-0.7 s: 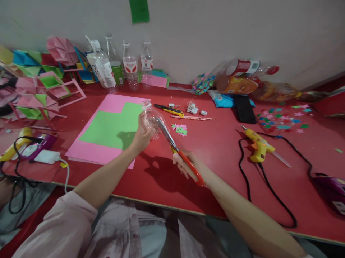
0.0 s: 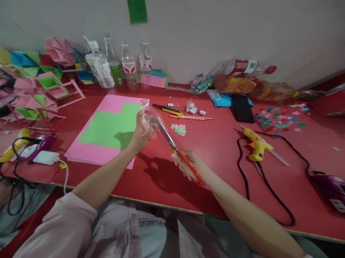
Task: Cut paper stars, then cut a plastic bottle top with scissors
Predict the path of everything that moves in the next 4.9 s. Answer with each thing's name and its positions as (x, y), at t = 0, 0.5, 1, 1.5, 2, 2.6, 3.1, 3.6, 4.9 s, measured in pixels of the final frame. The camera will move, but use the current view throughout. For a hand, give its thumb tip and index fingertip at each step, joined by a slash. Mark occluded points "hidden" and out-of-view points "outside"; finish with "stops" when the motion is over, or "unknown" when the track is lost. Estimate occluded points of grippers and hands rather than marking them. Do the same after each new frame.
left hand: (157, 124)/(148, 113) (160, 127)/(151, 114) (159, 127)/(150, 114) (161, 129)/(152, 116) (161, 129)/(151, 116) (154, 120)/(145, 113) (150, 119)/(148, 110) (145, 116)/(145, 111) unknown

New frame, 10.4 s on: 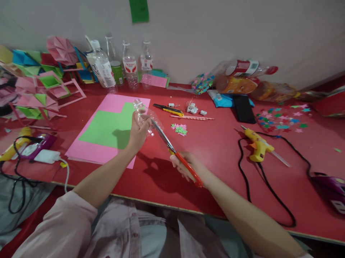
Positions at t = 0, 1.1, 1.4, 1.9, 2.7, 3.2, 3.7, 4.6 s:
clear plastic bottle top: (145, 117) (149, 119) (149, 119) (149, 119) (149, 120) (153, 121) (152, 122) (148, 118)
left hand: (152, 117)/(145, 113) (155, 122)/(149, 115) (154, 123)/(149, 115) (156, 123)/(149, 115) (156, 124)/(149, 115) (160, 129)/(151, 116) (159, 129)/(150, 115) (153, 118)/(147, 111)
right hand: (166, 154)/(176, 165) (167, 153)/(175, 164) (166, 153)/(176, 164) (167, 152)/(176, 164) (167, 153)/(177, 164) (167, 152)/(177, 163) (167, 152)/(177, 163) (171, 146)/(176, 160)

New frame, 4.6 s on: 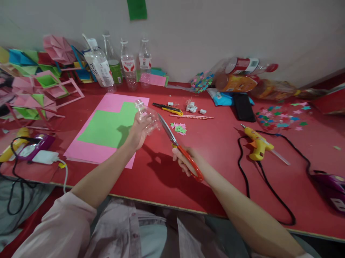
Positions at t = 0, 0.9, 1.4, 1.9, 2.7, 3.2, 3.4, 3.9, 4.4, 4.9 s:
clear plastic bottle top: (147, 118) (164, 135) (163, 136) (164, 134) (163, 136) (141, 120) (135, 117) (140, 119) stops
scissors with red and yellow handles: (177, 145) (178, 141) (176, 142) (176, 141) (172, 144) (171, 149) stops
left hand: (152, 117)/(146, 110) (165, 130)/(166, 128) (164, 134)/(165, 129) (164, 129)/(166, 128) (170, 133)/(166, 132) (139, 111)/(140, 115) (135, 109)/(136, 113) (142, 112)/(139, 113) stops
right hand: (171, 146)/(175, 159) (175, 146)/(184, 149) (174, 146)/(178, 148) (174, 145)/(178, 148) (172, 149)/(174, 148) (165, 162)/(179, 164) (165, 162)/(182, 164) (164, 162)/(173, 168) (165, 159)/(173, 167) (166, 158)/(174, 166)

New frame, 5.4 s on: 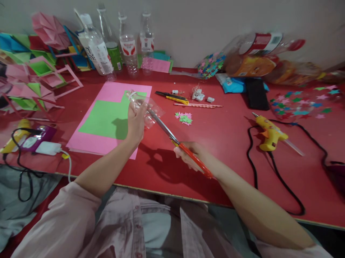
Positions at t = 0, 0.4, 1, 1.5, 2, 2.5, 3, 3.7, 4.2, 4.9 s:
clear plastic bottle top: (143, 108) (142, 107) (144, 108) (145, 107) (146, 108) (148, 110) stops
left hand: (146, 101)/(142, 102) (145, 100)/(141, 100) (148, 103)/(143, 101) (150, 104)/(144, 100) (150, 104)/(145, 101) (153, 107)/(147, 102) (152, 107)/(147, 102) (154, 110)/(149, 102) (157, 111)/(150, 102) (157, 113)/(150, 102)

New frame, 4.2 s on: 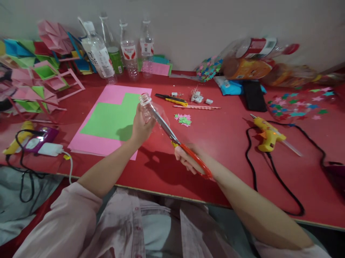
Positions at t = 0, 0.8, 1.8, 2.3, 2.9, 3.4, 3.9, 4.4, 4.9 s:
clear plastic bottle top: (150, 113) (149, 112) (150, 112) (150, 113) (149, 113) (144, 108) (152, 112) (147, 111) (140, 109)
left hand: (157, 113)/(150, 104) (156, 114)/(149, 104) (157, 115)/(150, 104) (155, 116)/(151, 105) (155, 115)/(150, 105) (152, 104)/(145, 102) (150, 105)/(152, 105) (141, 103)/(145, 103) (139, 102)/(140, 103)
right hand: (169, 146)/(180, 157) (168, 146)/(179, 157) (174, 144)/(179, 159) (167, 146)/(180, 157) (168, 146)/(181, 157) (174, 143)/(178, 158) (173, 137)/(180, 150) (173, 141)/(182, 152) (172, 152)/(187, 157)

